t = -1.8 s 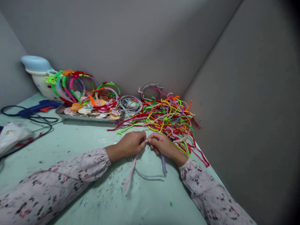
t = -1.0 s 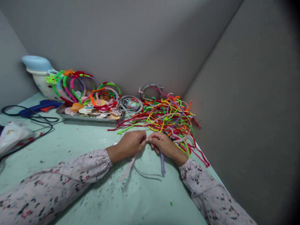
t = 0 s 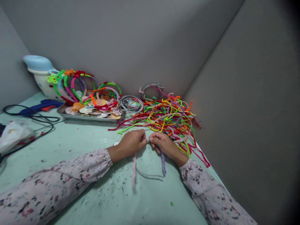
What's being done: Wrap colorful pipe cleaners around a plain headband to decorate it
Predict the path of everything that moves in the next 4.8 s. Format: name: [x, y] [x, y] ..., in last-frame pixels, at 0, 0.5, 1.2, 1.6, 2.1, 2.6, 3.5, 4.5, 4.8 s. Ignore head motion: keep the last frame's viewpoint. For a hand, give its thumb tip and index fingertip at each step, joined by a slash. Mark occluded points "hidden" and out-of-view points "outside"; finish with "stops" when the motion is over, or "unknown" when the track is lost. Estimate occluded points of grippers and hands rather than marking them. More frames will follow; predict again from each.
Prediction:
gray headband partly wrapped in purple and teal: [150, 159] [155, 147] [153, 149] [153, 148] [152, 148] [149, 152] stops
pale pink pipe cleaner: [135, 161] [145, 144] [145, 158] [146, 135] [135, 135] [130, 134] [130, 132] [132, 129] [131, 128]
left hand: [145, 140]/[144, 140] [145, 126]/[143, 132] [149, 130]/[152, 140] [154, 137]/[157, 140] [153, 132]/[153, 141] [149, 132]/[151, 138] [147, 134]/[147, 140] [148, 132]/[148, 138] [147, 132]/[147, 136]
right hand: [150, 139]/[150, 141] [161, 130]/[160, 130] [159, 131]/[158, 131] [162, 130]/[162, 132] [159, 133]/[158, 133] [154, 134]/[152, 135] stops

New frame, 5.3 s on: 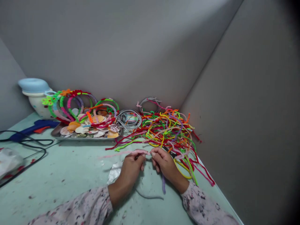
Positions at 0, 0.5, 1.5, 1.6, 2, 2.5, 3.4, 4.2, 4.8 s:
pale pink pipe cleaner: [124, 154] [123, 166] [128, 177] [128, 179] [136, 187] [131, 182] [138, 189] [141, 191] [141, 192]
left hand: [146, 154]/[148, 154] [148, 155]/[149, 157] [145, 157]/[150, 157] [145, 157]/[150, 157] [144, 158]/[151, 157] [145, 153]/[147, 154] [149, 155]/[144, 161] stops

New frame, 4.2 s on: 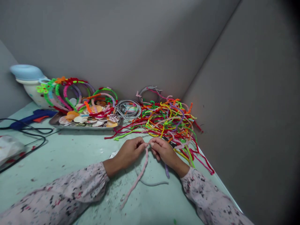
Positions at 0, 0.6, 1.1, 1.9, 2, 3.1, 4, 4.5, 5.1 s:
gray headband partly wrapped in purple and teal: [151, 165] [152, 165] [152, 165] [150, 165] [150, 165] [152, 162] [157, 154] [156, 154] [149, 162]
pale pink pipe cleaner: [139, 177] [139, 178] [139, 177] [136, 174] [137, 174] [139, 168] [138, 145] [130, 145] [128, 143]
left hand: [147, 144]/[144, 150] [147, 147]/[144, 150] [146, 147]/[144, 150] [145, 146]/[143, 148] [145, 147]/[143, 149] [151, 145]/[148, 152] [146, 141]/[155, 149] [145, 143]/[156, 148] [147, 140]/[151, 146]
right hand: [152, 143]/[150, 146] [151, 143]/[150, 147] [151, 143]/[150, 146] [151, 143]/[149, 147] [151, 143]/[149, 147] [154, 140]/[151, 142] [160, 136]/[157, 136] [160, 135]/[157, 137] [154, 141]/[151, 142]

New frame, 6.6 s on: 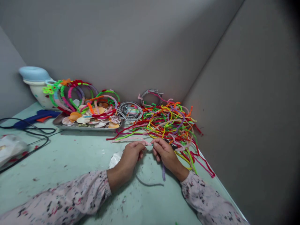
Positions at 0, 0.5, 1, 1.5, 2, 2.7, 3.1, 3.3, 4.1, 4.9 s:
pale pink pipe cleaner: [131, 140] [130, 133] [130, 134] [129, 137] [128, 135] [129, 136] [130, 151] [131, 159] [131, 144] [132, 158]
left hand: [146, 145]/[146, 149] [147, 144]/[148, 149] [147, 143]/[148, 147] [147, 145]/[148, 145] [147, 145]/[148, 144] [145, 145]/[148, 143] [147, 146]/[149, 147] [148, 146]/[149, 148] [147, 144]/[149, 145] [149, 144]/[144, 152]

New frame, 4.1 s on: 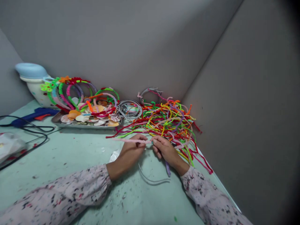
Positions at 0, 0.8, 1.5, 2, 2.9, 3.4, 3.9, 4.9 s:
gray headband partly wrapped in purple and teal: [153, 162] [153, 163] [154, 164] [154, 164] [154, 164] [153, 164] [153, 160] [139, 159]
pale pink pipe cleaner: [131, 141] [132, 156] [140, 176] [140, 173] [140, 171] [139, 170] [139, 161] [129, 139]
left hand: [147, 142]/[148, 143] [148, 142]/[143, 149] [148, 145]/[144, 150] [148, 145]/[144, 150] [146, 146]/[144, 149] [145, 146]/[144, 148] [145, 138]/[145, 142] [148, 138]/[149, 142]

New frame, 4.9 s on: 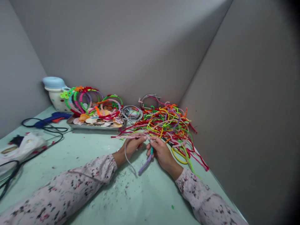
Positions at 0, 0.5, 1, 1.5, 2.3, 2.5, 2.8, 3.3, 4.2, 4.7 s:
gray headband partly wrapped in purple and teal: [139, 154] [144, 157] [149, 154] [154, 151] [157, 150] [158, 149] [159, 148] [143, 156] [155, 154] [160, 155]
pale pink pipe cleaner: [131, 137] [141, 139] [145, 138] [152, 135] [152, 141] [148, 135] [135, 130] [133, 137] stops
left hand: [147, 136]/[148, 140] [149, 138]/[148, 141] [149, 139]/[146, 143] [146, 136]/[147, 136] [149, 141]/[150, 142] [146, 135]/[149, 136] [144, 132]/[148, 134] [148, 138]/[148, 141] [149, 140]/[146, 144] [149, 141]/[147, 144]
right hand: [151, 139]/[148, 139] [151, 141]/[148, 141] [151, 142]/[148, 142] [152, 140]/[150, 140] [153, 140]/[151, 139] [154, 139]/[153, 138] [155, 138]/[154, 138] [151, 141]/[149, 141] [151, 141]/[151, 145] [152, 141]/[151, 145]

